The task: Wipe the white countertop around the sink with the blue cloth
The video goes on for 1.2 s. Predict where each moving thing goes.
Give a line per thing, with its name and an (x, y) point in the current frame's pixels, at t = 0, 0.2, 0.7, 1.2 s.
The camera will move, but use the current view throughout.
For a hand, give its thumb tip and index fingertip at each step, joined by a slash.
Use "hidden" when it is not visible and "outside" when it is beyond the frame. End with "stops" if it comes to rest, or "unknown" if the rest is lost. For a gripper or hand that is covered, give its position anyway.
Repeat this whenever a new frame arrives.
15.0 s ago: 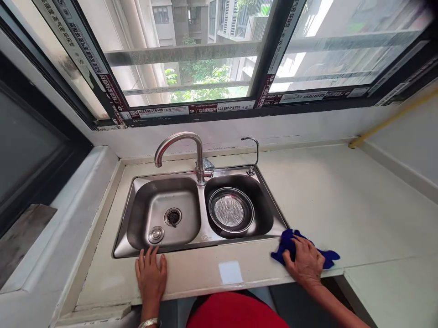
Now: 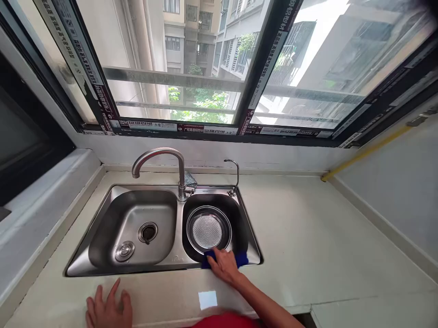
blue cloth: (224, 260) (187, 266) (193, 259) (187, 257)
left hand: (123, 288)/(118, 279) (147, 271)/(147, 259) (193, 271)/(194, 254) (180, 268)/(179, 258)
right hand: (208, 256)/(210, 254) (178, 265)/(180, 261) (217, 254)/(211, 246) (265, 283)/(259, 276)

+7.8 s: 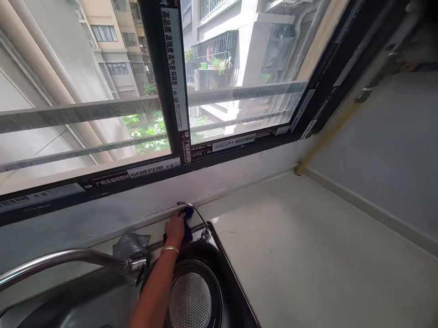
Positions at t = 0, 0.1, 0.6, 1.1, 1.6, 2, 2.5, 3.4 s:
blue cloth: (183, 224) (176, 230) (190, 310) outside (143, 295) outside outside outside
left hand: (180, 220)/(184, 214) (173, 227)/(176, 220) (183, 296)/(188, 280) outside (138, 293)/(138, 283) outside outside outside

